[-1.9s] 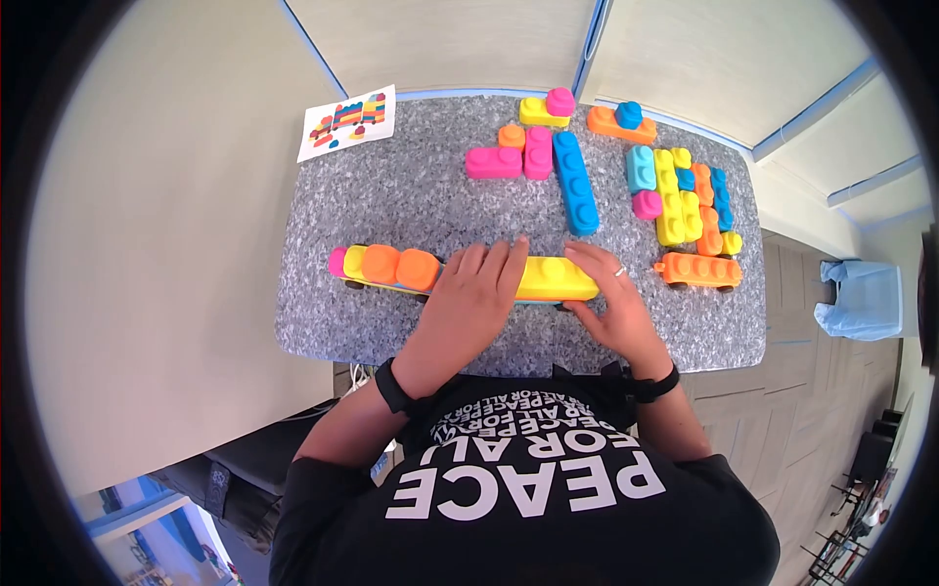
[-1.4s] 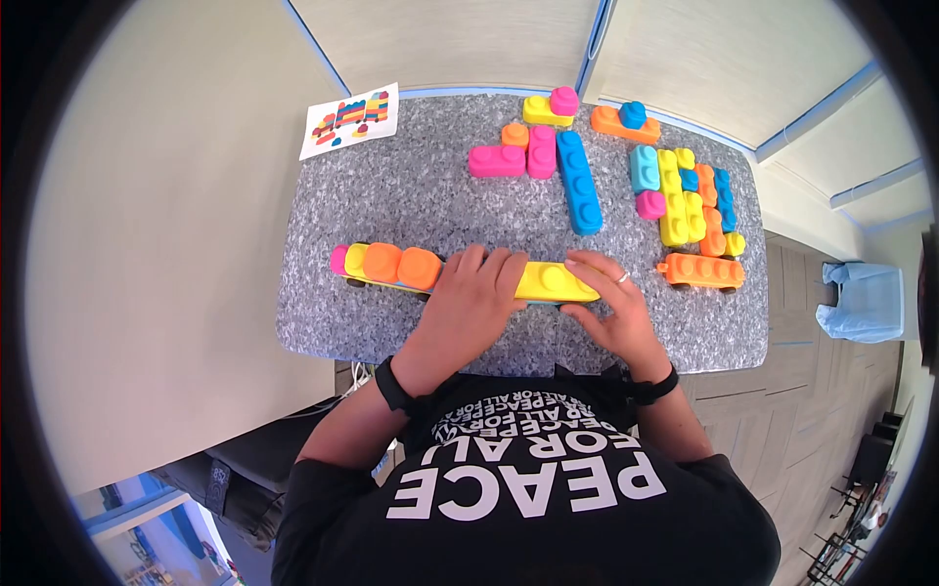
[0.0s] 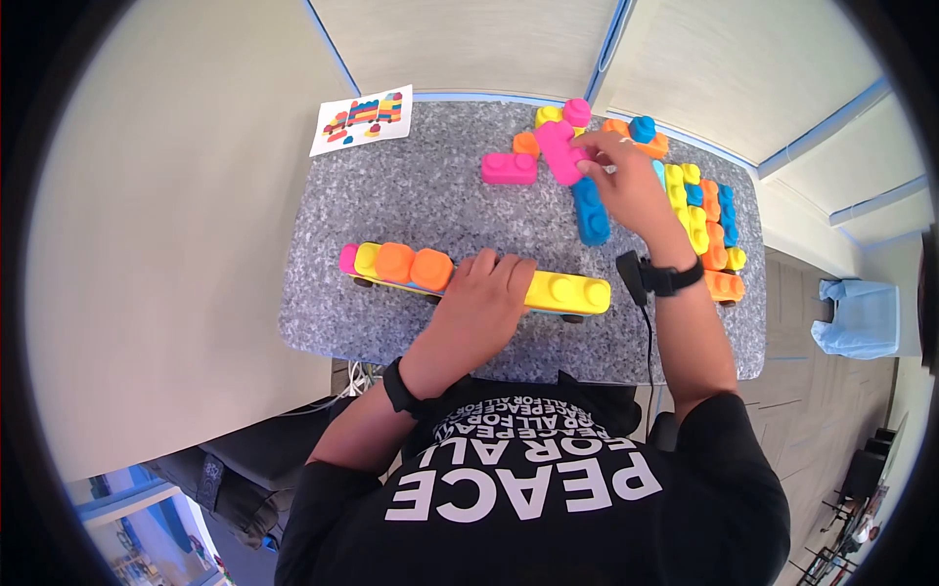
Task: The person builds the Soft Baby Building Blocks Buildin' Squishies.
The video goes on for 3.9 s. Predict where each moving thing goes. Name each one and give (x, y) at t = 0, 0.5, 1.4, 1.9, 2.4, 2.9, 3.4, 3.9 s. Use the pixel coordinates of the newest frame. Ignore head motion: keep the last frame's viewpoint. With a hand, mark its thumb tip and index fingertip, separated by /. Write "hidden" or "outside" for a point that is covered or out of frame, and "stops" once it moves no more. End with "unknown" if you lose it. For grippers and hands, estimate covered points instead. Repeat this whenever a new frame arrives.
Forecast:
pink two-stud block: (560, 152) (537, 261) (512, 281) stops
pink two-stud block: (509, 167) (509, 167) (509, 167) (509, 167) (522, 174) (566, 208) (592, 281) (588, 285)
left hand: (523, 312)/(530, 266) (532, 308)/(487, 225) (531, 314)/(495, 246) stops
right hand: (584, 164)/(576, 142) (578, 275)/(563, 247) (540, 302)/(529, 282) (570, 213)/(558, 170) (533, 195)/(519, 157) (591, 226)/(572, 191) (602, 306)/(594, 288) (581, 315)/(590, 302)

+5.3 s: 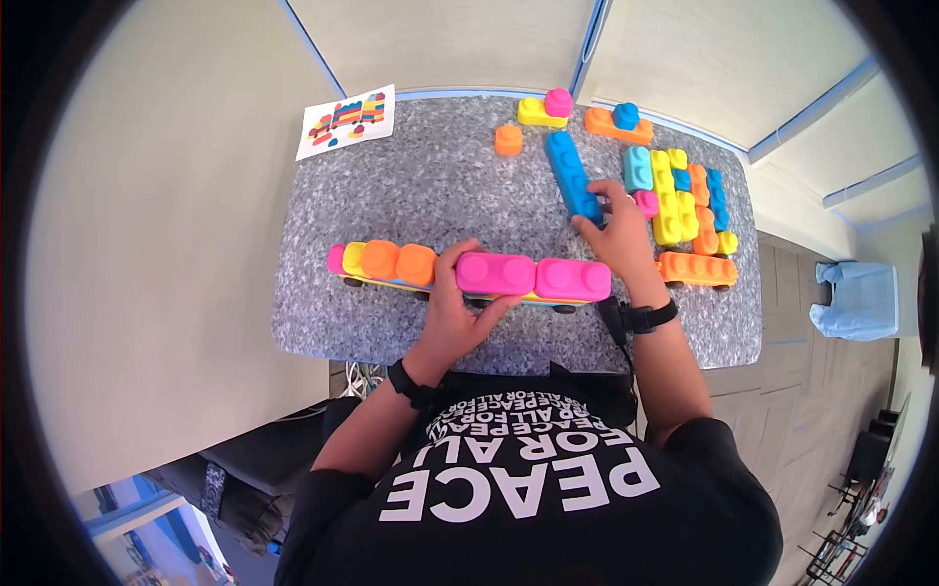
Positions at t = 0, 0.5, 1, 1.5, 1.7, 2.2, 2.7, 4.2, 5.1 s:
multicolored block train: (464, 280) (468, 282) (467, 283) (468, 282) (468, 283) (468, 283) (469, 281) (480, 282) (482, 292)
pink two-stud block: (494, 272) (497, 280) (496, 290) (497, 293) hidden hidden hidden hidden hidden
pink two-stud block: (572, 278) (576, 287) (575, 295) (572, 298) hidden hidden hidden hidden hidden
blue four-stud block: (574, 179) (546, 245) (540, 263) (540, 267) stops
orange single-stud block: (508, 139) (508, 139) (508, 139) (508, 139) (508, 139) (508, 139) (508, 139) hidden (474, 263)
left hand: (511, 300)/(470, 241) (516, 296)/(453, 227) (519, 299)/(462, 232) (523, 302)/(465, 242) (522, 301)/(465, 244) (519, 302)/(467, 251) (496, 284)/(481, 232) (491, 162)/(497, 160) (474, 289)/(498, 239)
right hand: (583, 216)/(593, 189) (616, 274)/(605, 255) (569, 305)/(583, 264) (567, 306)/(580, 272) (566, 305)/(580, 272) (566, 306)/(577, 284) (595, 281)/(590, 250) (589, 275)/(586, 255) (586, 274)/(583, 253)

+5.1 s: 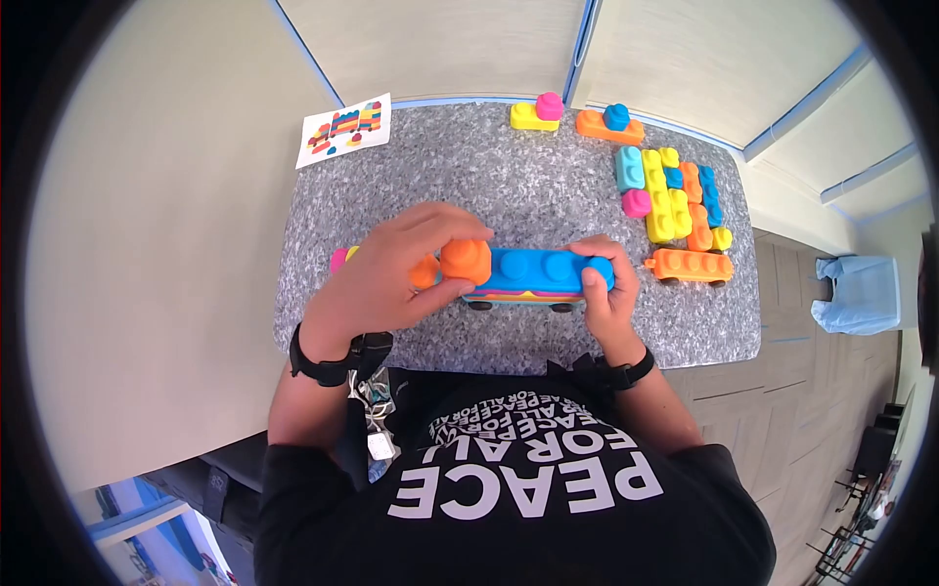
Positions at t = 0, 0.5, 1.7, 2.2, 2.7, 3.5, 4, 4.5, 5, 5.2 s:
multicolored block train: (477, 290) (476, 290) (473, 287) (467, 285) (422, 254) (388, 221) (383, 223) (371, 228) (380, 222) (372, 223)
blue four-stud block: (531, 270) (531, 269) (528, 269) (522, 268) (455, 254) (499, 203) (486, 242) (473, 250) (475, 261) (463, 259)
orange single-stud block: (465, 259) (468, 264) (465, 263) (456, 262) (388, 240) (377, 187) (379, 186) (372, 186) (380, 185) (371, 183)
orange wheeled base: (691, 265) (691, 265) (691, 265) (691, 265) (691, 265) (691, 265) (670, 267) (574, 279) (562, 276) (556, 284)
left hand: (467, 285)/(488, 237) (488, 295)/(493, 242) (497, 298)/(493, 246) (492, 296)/(487, 244) (415, 270)/(421, 221) (485, 230)/(496, 181) (477, 265)/(492, 221) (465, 280)/(485, 233) (462, 283)/(484, 247) (452, 275)/(474, 243)
right hand: (577, 270)/(574, 251) (579, 269)/(574, 249) (574, 270)/(570, 248) (564, 273)/(563, 247) (510, 301)/(515, 258) (589, 261)/(594, 218) (651, 292)/(647, 253) (561, 300)/(545, 276) (549, 304)/(537, 274) (563, 306)/(555, 267)

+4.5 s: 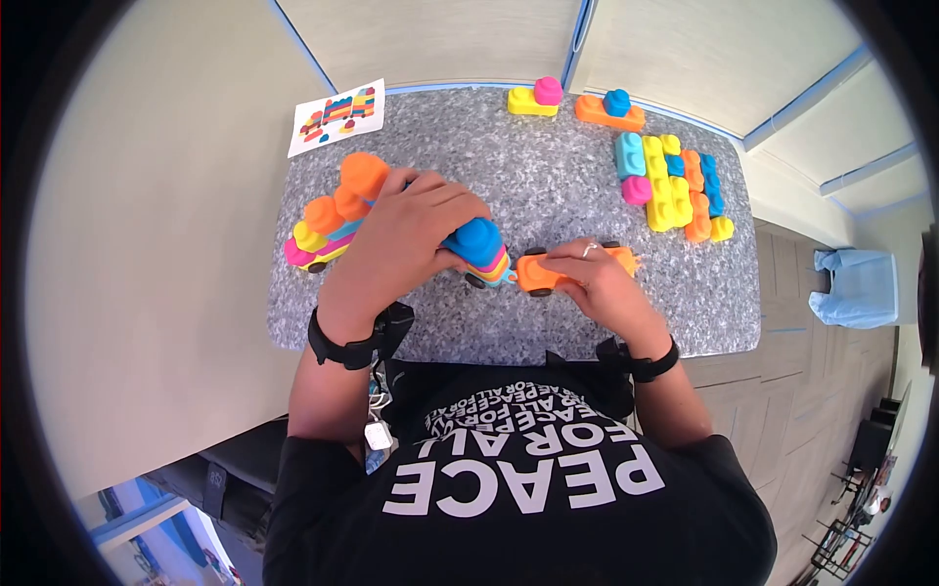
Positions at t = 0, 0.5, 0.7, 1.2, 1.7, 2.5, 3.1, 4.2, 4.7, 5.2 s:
multicolored block train: (364, 217) (373, 211) (365, 211) (389, 207) stops
blue four-stud block: (469, 239) (472, 250) (459, 248) (415, 219) stops
orange wheeled base: (574, 268) (561, 265) (554, 273) (551, 279) (556, 279) (555, 279) (555, 285) (551, 292) (570, 291) (569, 290)
blue three-stud block: (712, 185) (712, 185) (712, 185) (712, 185) (712, 185) (712, 176) (557, 262) (542, 278) stops
left hand: (462, 269)/(481, 220) (458, 273)/(481, 235) (448, 265)/(471, 232) (533, 363)/(553, 309) (510, 311)/(508, 259) (513, 312)/(505, 263) (513, 311)/(490, 248) (510, 311)/(510, 264) (497, 301)/(516, 265) (489, 300)/(515, 266)
right hand: (560, 289)/(544, 264) (548, 293)/(536, 262) (562, 296)/(554, 256) (553, 305)/(548, 264) (549, 307)/(550, 265) (714, 193)/(724, 186) (592, 277)/(585, 252) (563, 308)/(566, 262) (661, 218)/(674, 191) (728, 234)/(730, 214)

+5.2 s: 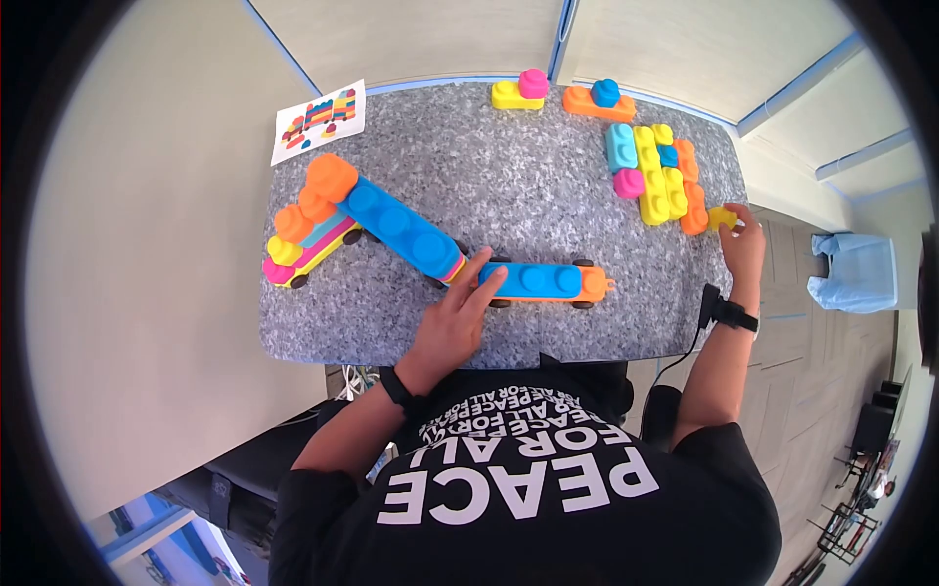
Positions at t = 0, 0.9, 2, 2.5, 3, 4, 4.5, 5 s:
yellow single-stud block: (722, 218) (600, 283) (598, 283) (599, 283) (599, 282) (601, 302) hidden hidden
orange two-stud block: (693, 209) (693, 209) (693, 209) (693, 209) (715, 202) (590, 277) (595, 286) (592, 285)
left hand: (478, 304)/(504, 269) (490, 299)/(494, 259) (487, 302)/(478, 254) stops
right hand: (725, 225)/(727, 204) (587, 309)/(589, 256) (586, 308)/(583, 263) (687, 217)/(706, 194) (717, 213)/(725, 199) (594, 309)/(595, 277) (604, 301)/(609, 269) (687, 171)/(688, 157)

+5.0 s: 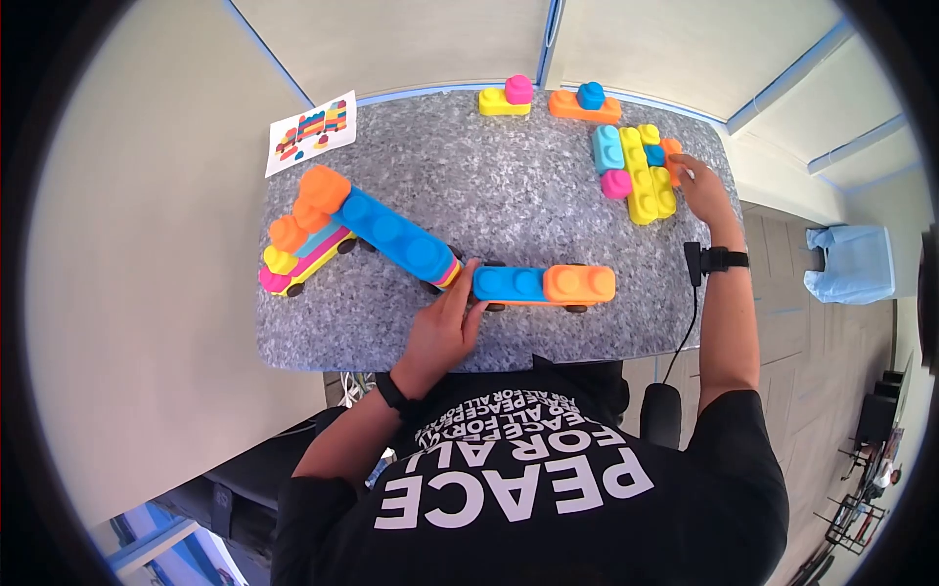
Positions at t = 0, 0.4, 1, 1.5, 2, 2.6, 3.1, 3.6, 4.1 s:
orange two-stud block: (673, 158) (671, 148) (504, 272) (505, 281) (507, 281) (512, 281) (511, 282) (513, 282) (504, 297)
yellow two-stud block: (663, 192) (663, 192) (663, 192) (663, 192) (663, 192) (663, 192) (665, 193) (618, 174) (511, 269)
right hand: (675, 169)/(675, 155) (676, 166)/(683, 146) (523, 296)/(521, 278) (523, 307)/(512, 273) (524, 306)/(524, 268) (651, 149)/(652, 125) (663, 189)/(671, 169) (629, 204)/(643, 160) (533, 299)/(527, 273)

